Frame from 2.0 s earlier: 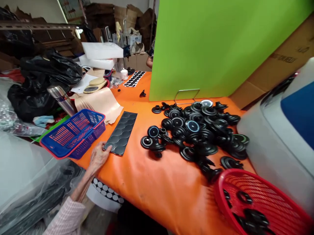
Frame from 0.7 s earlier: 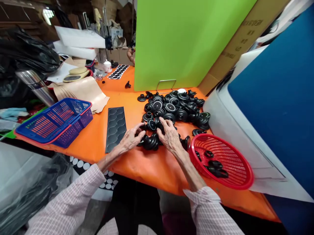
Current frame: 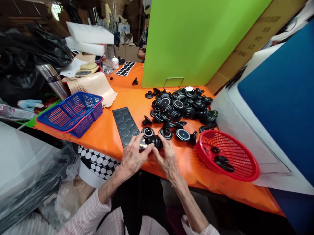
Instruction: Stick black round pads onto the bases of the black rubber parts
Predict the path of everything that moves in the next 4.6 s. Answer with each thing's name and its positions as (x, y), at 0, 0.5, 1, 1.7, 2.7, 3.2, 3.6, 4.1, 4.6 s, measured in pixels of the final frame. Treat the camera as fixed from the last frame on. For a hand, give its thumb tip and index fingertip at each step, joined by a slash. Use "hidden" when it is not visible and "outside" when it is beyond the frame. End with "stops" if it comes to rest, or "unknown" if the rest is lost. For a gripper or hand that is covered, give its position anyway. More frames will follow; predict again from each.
black rubber part: hidden hidden hidden (151, 126) (150, 160) (150, 161) (152, 161) (154, 162) (151, 163)
black rubber part: (155, 143) (161, 154) (172, 142) stops
small black ring cap: hidden hidden hidden hidden (212, 154) (173, 157) (162, 166) hidden hidden
left hand: (149, 145)/(146, 137) (160, 149)/(163, 150) (148, 149)/(147, 139) (129, 155)/(130, 155) (156, 158)/(158, 159) (155, 160)/(157, 160) (159, 163)/(159, 158) (162, 167)/(160, 158) (154, 169)/(153, 158)
right hand: (154, 146)/(157, 134) (158, 155)/(162, 145) (179, 151)/(181, 144) (154, 126)/(151, 124) (204, 142)/(203, 140) (174, 161)/(171, 154) (163, 171)/(163, 162) (163, 171)/(164, 158) (155, 168)/(156, 159)

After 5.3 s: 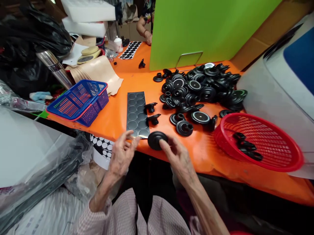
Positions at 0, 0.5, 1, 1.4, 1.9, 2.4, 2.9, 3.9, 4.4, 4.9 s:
black sheet of round adhesive pads: (137, 115) (136, 115) (135, 126) (138, 123) (135, 125) stops
black rubber part: (158, 140) (169, 122) stops
black rubber part: (154, 119) (154, 119) (154, 119) (154, 119) (154, 119) (154, 119) (158, 136) (158, 147) (157, 147) (148, 143)
black round pad: hidden hidden hidden hidden (135, 147) (162, 144) (170, 153) (159, 148) (157, 148) (148, 142)
left hand: (141, 140)/(136, 132) (131, 137)/(128, 133) (128, 142)/(129, 140) (129, 145)/(132, 143) (130, 142)/(129, 143) (154, 111)/(148, 122) (158, 136)/(153, 130) (158, 153)/(158, 138) (157, 148)/(157, 138) (144, 139)/(142, 132)
right hand: (160, 139)/(160, 137) (147, 139)/(141, 133) (137, 152)/(134, 146) (130, 142)/(131, 138) (142, 151)/(136, 146) (170, 147)/(168, 149) (178, 155)/(179, 149) (168, 148)/(165, 153) (165, 149)/(164, 153) (153, 139)/(156, 145)

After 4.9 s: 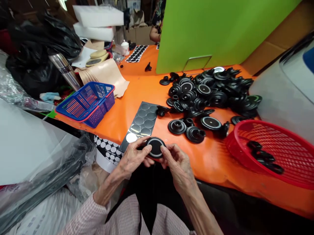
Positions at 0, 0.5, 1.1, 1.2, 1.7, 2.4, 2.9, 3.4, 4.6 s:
black rubber part: (177, 127) (177, 127) (177, 127) (177, 127) (177, 127) (170, 142) (167, 151) (167, 151) (171, 132)
black rubber part: (155, 148) (164, 113) stops
black round pad: hidden hidden (154, 138) (162, 139) (178, 151) (190, 154) (170, 152) (169, 153) (171, 131)
left hand: (151, 143)/(149, 135) (140, 144)/(138, 139) (140, 137)/(137, 132) (135, 133)/(130, 129) (173, 139)/(172, 139) (172, 135)/(175, 138) (168, 153)/(174, 146) (167, 153)/(173, 146) (133, 134)/(126, 127)
right hand: (162, 144)/(163, 149) (146, 149)/(145, 142) (160, 141)/(155, 142) (166, 141)/(161, 143) (188, 151)/(183, 155) (204, 155)/(195, 154) (181, 152)/(177, 154) (179, 152)/(177, 156) (179, 133)/(180, 134)

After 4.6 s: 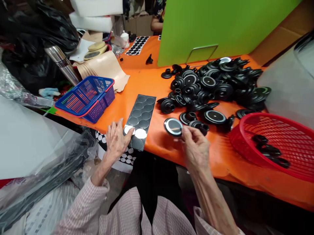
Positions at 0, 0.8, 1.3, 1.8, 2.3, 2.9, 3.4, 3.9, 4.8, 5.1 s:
black sheet of round adhesive pads: (140, 121) (142, 115) (141, 121) (141, 121) (141, 121) (141, 121) (141, 121) (141, 121) (138, 125) (141, 125)
black rubber part: (198, 127) (198, 127) (198, 127) (201, 128) (178, 137) (175, 146) (175, 147) (171, 147) (173, 121) (173, 121)
black round pad: hidden hidden (150, 130) (215, 156) (198, 161) (178, 148) (177, 149) (173, 148) hidden hidden
left hand: (134, 130)/(127, 122) (139, 126)/(140, 124) (144, 126)/(140, 127) (207, 132)/(206, 123) (179, 128)/(181, 133) (176, 152)/(180, 137) (176, 152)/(179, 140) (174, 147)/(172, 138) (139, 125)/(135, 119) (143, 127)/(141, 122)
right hand: (182, 128)/(183, 129) (140, 122)/(139, 121) (158, 134)/(148, 133) (224, 160)/(216, 163) (209, 165)/(211, 154) (190, 150)/(185, 153) (188, 149)/(184, 153) (184, 150)/(182, 153) (153, 135)/(150, 127) (146, 131)/(148, 125)

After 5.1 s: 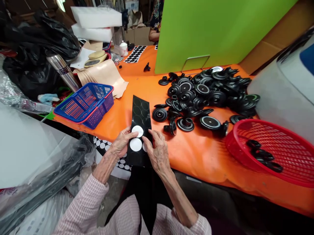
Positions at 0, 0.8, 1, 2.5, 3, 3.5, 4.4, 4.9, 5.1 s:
black sheet of round adhesive pads: (140, 131) (133, 128) (133, 128) (133, 128) (133, 128) (133, 128) (137, 132) stops
black rubber part: (185, 123) (185, 123) (185, 123) (173, 152) (172, 152) (169, 151) hidden hidden hidden
black round pad: hidden (160, 142) (203, 149) (180, 155) (177, 154) (173, 154) hidden hidden hidden
left hand: (141, 133)/(140, 128) (165, 144)/(158, 143) (192, 132)/(191, 131) (178, 160)/(180, 147) (177, 158)/(181, 148) (175, 153)/(173, 145) (133, 126)/(131, 127) (135, 129)/(135, 129) (137, 127)/(137, 129)
right hand: (145, 137)/(146, 131) (165, 156)/(165, 146) (210, 154)/(203, 159) (192, 156)/(186, 159) (188, 156)/(185, 159) (183, 156)/(181, 159) (141, 132)/(137, 123) (137, 128)/(133, 125) (144, 126)/(138, 123)

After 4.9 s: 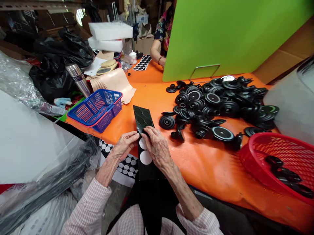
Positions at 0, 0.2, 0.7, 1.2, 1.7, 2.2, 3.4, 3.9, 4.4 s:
black rubber part: (167, 122) (167, 122) (167, 122) (167, 122) (167, 122) (167, 122) (155, 121) (124, 100) (95, 108)
black rubber part: (177, 135) (177, 135) (177, 135) (178, 133) (198, 134) (174, 145) (169, 127) (139, 109) (102, 104)
black round pad: hidden hidden hidden hidden (203, 133) (176, 145) hidden hidden hidden
black round pad: hidden hidden (154, 139) (198, 153) (238, 139) (210, 146) (188, 120) (153, 94) (158, 98)
left hand: (142, 135)/(141, 135) (144, 133)/(144, 135) (159, 136)/(155, 136) (188, 123)/(185, 121) (188, 137)/(200, 132) (175, 144)/(175, 137) (155, 115)/(158, 115) (124, 95)/(132, 98) (144, 98)/(144, 104)
right hand: (143, 134)/(140, 131) (151, 132)/(145, 130) (161, 146)/(155, 140) (206, 157)/(200, 160) (238, 154)/(231, 148) (207, 155)/(211, 153) (177, 126)/(185, 119) (145, 104)/(151, 98) (154, 113)/(157, 103)

